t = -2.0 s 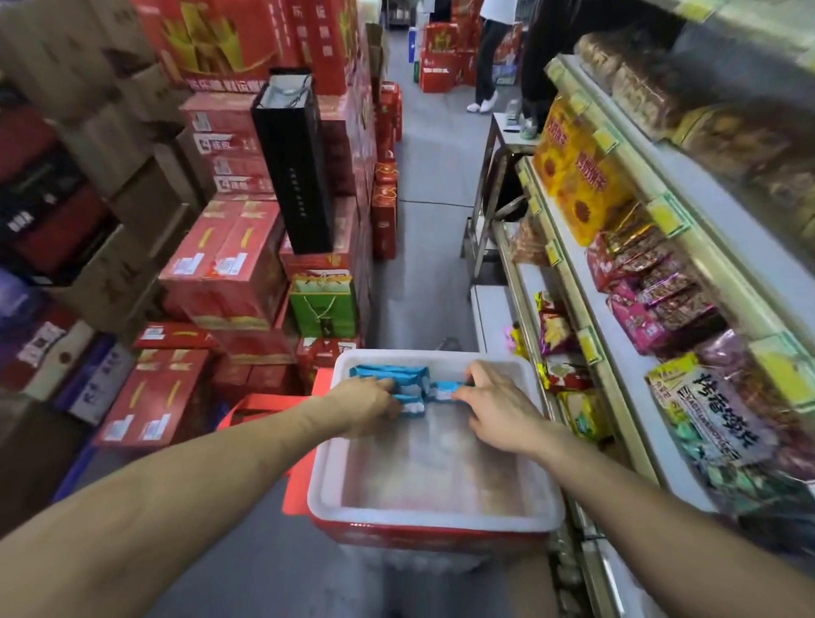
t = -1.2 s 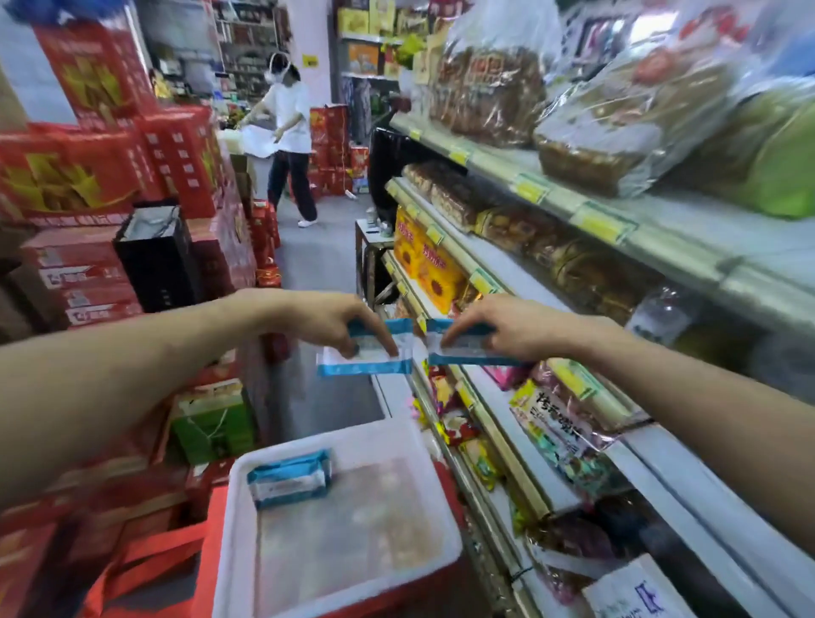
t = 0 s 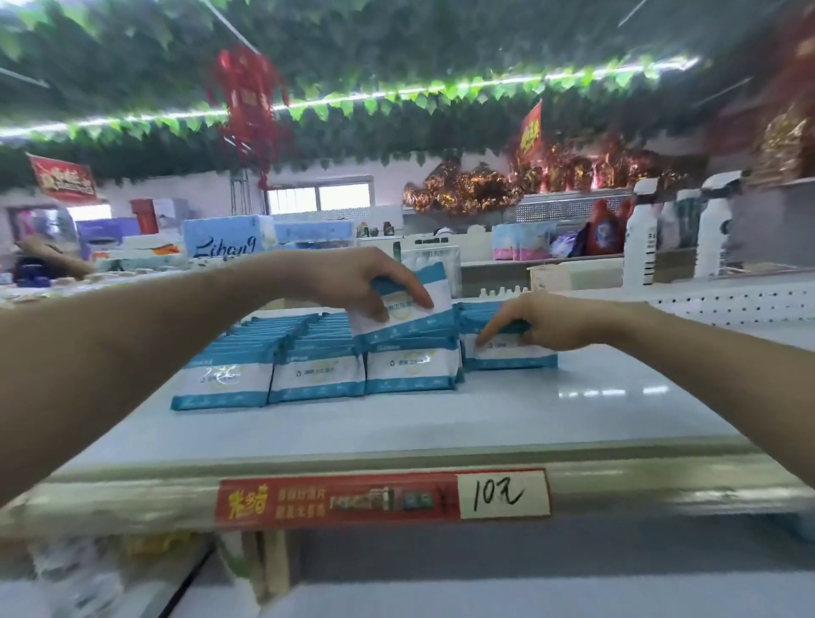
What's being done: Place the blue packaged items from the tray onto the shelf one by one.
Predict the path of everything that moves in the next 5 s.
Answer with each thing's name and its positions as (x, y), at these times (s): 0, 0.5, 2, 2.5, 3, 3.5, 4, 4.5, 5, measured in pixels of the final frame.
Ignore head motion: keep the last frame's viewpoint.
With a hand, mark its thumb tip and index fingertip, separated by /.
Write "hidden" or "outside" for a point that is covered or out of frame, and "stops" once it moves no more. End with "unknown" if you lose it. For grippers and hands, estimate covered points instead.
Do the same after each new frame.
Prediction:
blue and white wipes pack: (402, 307) (521, 339) hidden hidden hidden hidden hidden hidden (445, 372)
blue and white wipes pack: hidden hidden hidden hidden hidden hidden hidden outside (256, 369)
left hand: (387, 312)/(431, 302) (481, 347)/(521, 344) unknown
right hand: (517, 339)/(480, 347) (547, 339)/(518, 305) unknown

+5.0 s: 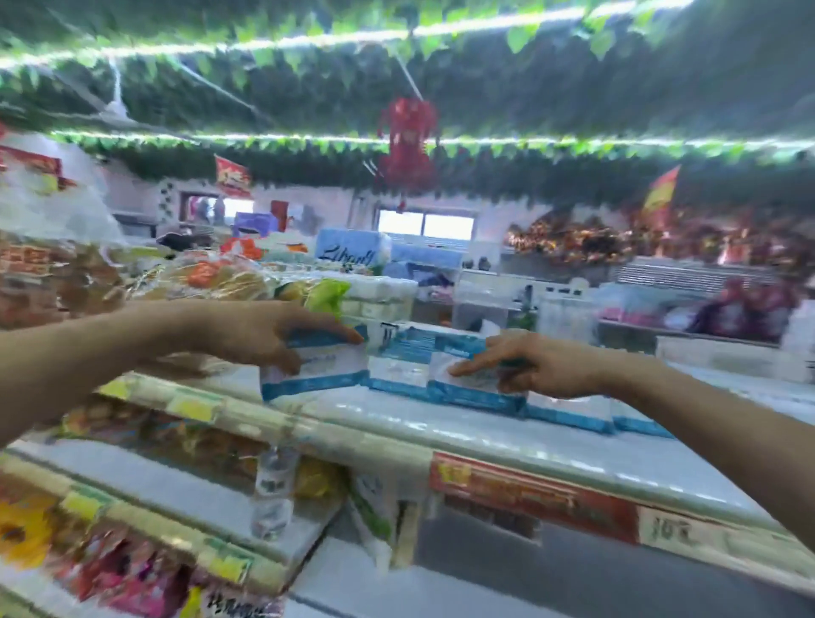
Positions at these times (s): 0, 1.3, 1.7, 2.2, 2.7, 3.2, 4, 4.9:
blue and white wipes pack: (316, 361) (652, 391) (670, 420) (664, 417) (658, 410) (662, 409) (657, 405) (657, 405)
blue and white wipes pack: (478, 373) (683, 419) hidden hidden hidden hidden hidden hidden
left hand: (294, 366)/(362, 339) (638, 391)/(693, 372) (651, 417)/(692, 397) (656, 432)/(656, 369) (648, 424)/(645, 364) (642, 423)/(649, 361) (552, 411)/(560, 352) (556, 403)/(566, 344)
right hand: (508, 384)/(457, 369) (727, 431)/(687, 405) (787, 415)/(748, 390) (688, 445)/(668, 370) (681, 432)/(669, 363) (687, 435)/(674, 363) (571, 420)/(569, 359) (587, 414)/(579, 354)

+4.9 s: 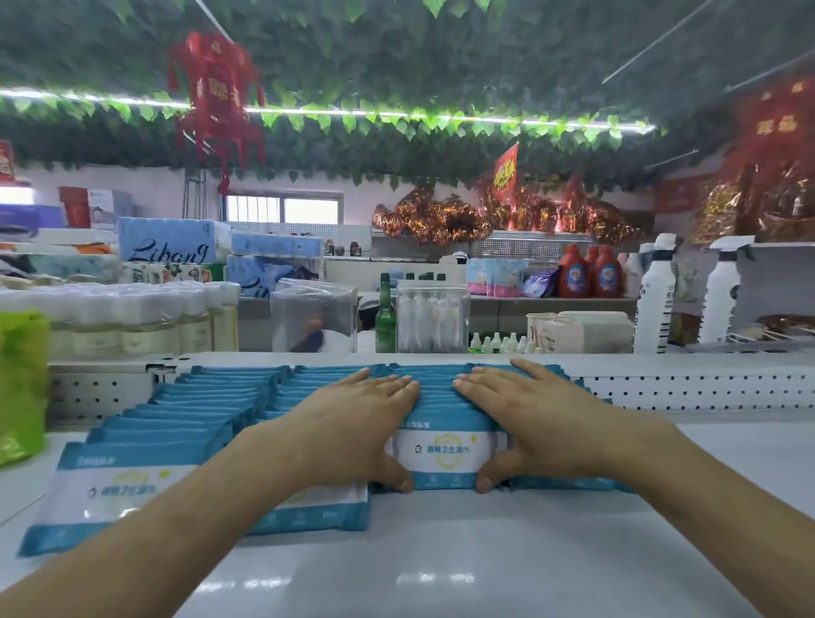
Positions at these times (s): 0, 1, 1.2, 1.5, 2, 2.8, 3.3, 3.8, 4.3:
left hand: (425, 473)/(431, 366) (292, 494)/(323, 389) (300, 484)/(330, 378) (302, 485)/(327, 386) (121, 489)/(184, 370) (156, 491)/(202, 374) (136, 504)/(194, 377) (118, 471)/(175, 373) (99, 371)/(169, 375)
right hand: (471, 482)/(450, 376) (334, 493)/(352, 398) (338, 481)/(351, 379) (336, 481)/(342, 376) (200, 495)/(240, 372) (203, 503)/(239, 409) (185, 499)/(214, 398) (173, 467)/(120, 459) (199, 443)/(151, 459)

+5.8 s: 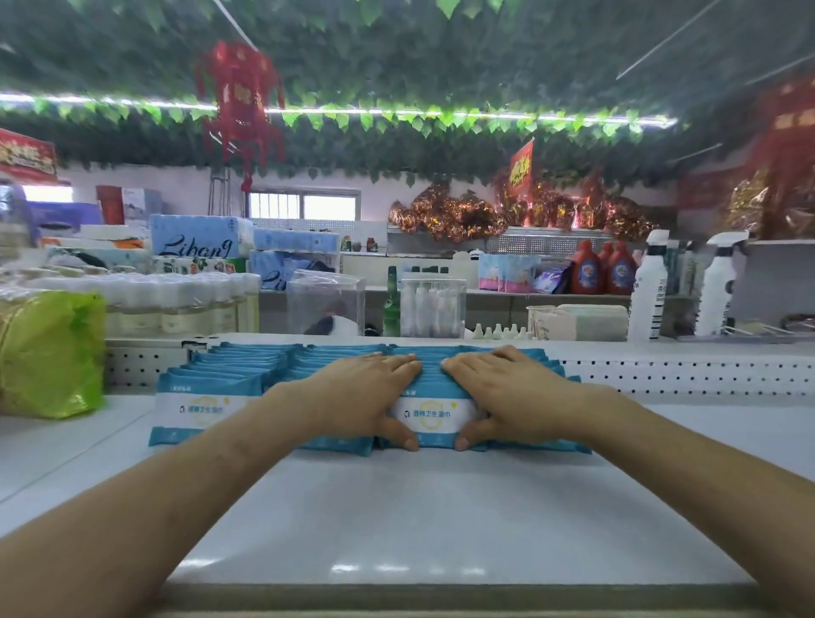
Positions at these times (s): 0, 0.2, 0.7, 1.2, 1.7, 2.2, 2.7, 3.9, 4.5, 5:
left hand: (420, 444)/(422, 360) (418, 445)/(419, 364) (325, 431)/(348, 339) (312, 437)/(324, 354) (212, 441)/(236, 347) (238, 439)/(263, 342) (460, 449)/(461, 351) (247, 442)/(276, 354) (214, 441)/(253, 352) (216, 444)/(249, 353)
right hand: (450, 440)/(442, 362) (452, 439)/(441, 361) (385, 452)/(387, 354) (350, 430)/(357, 349) (424, 450)/(426, 361) (449, 443)/(443, 352) (544, 438)/(522, 355) (320, 442)/(337, 371) (436, 447)/(431, 359) (426, 445)/(429, 359)

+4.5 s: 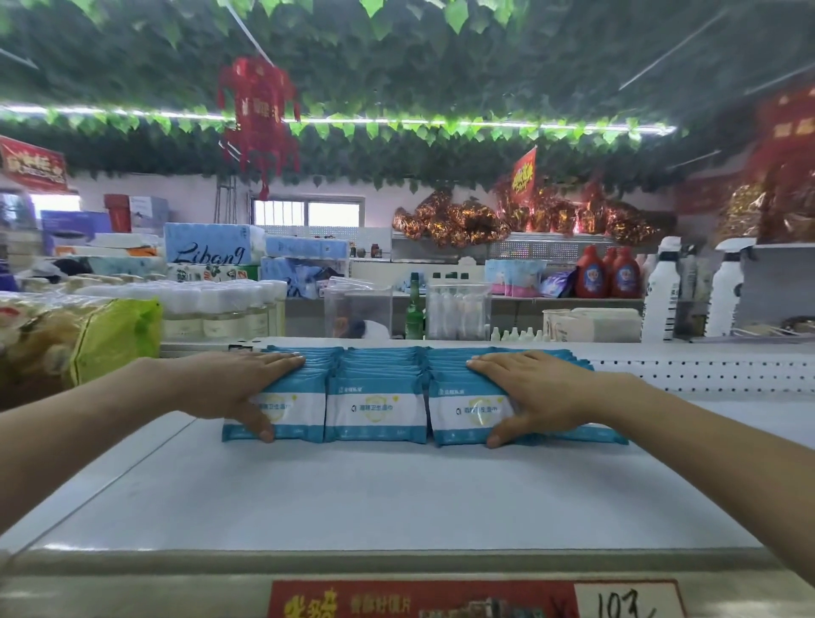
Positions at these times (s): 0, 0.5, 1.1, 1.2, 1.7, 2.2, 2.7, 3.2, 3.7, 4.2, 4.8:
left hand: (280, 434)/(305, 353) (284, 436)/(304, 354) (156, 439)/(176, 360) (114, 450)/(137, 371) (20, 494)/(33, 411) (270, 426)/(274, 352) (249, 432)/(252, 352) (269, 434)/(265, 348) (274, 432)/(288, 356) (264, 423)/(287, 346) (34, 487)/(48, 415)
right hand: (485, 438)/(470, 359) (476, 436)/(469, 359) (417, 385)/(422, 336) (368, 378)/(372, 334) (238, 402)/(261, 358) (271, 422)/(299, 376) (265, 434)/(291, 357) (285, 443)/(307, 379) (287, 439)/(302, 376) (337, 420)/(344, 342) (235, 381)/(229, 347)

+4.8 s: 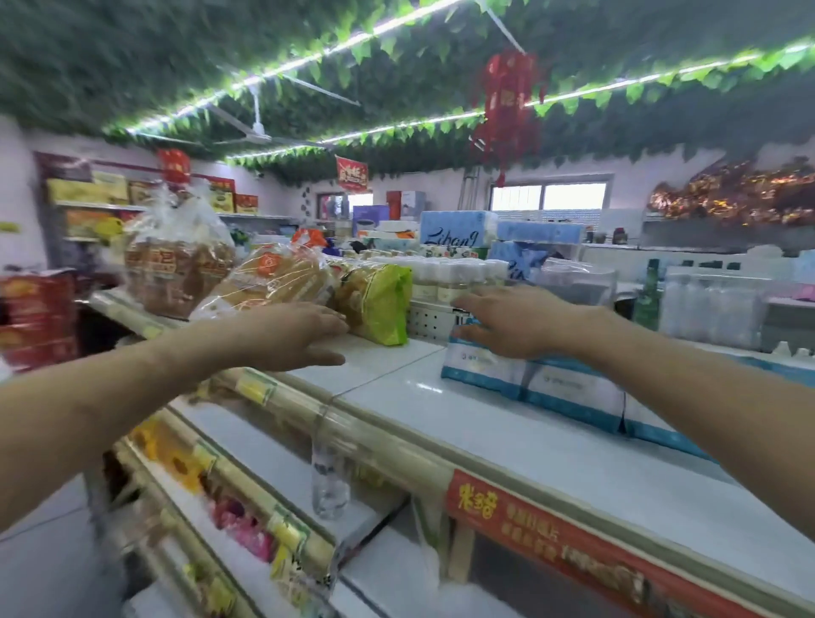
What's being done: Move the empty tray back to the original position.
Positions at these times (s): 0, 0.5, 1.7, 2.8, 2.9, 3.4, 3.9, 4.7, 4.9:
left hand: (346, 360)/(354, 325) outside outside outside unknown
right hand: (452, 327)/(452, 303) (21, 596)/(36, 535) outside outside outside unknown

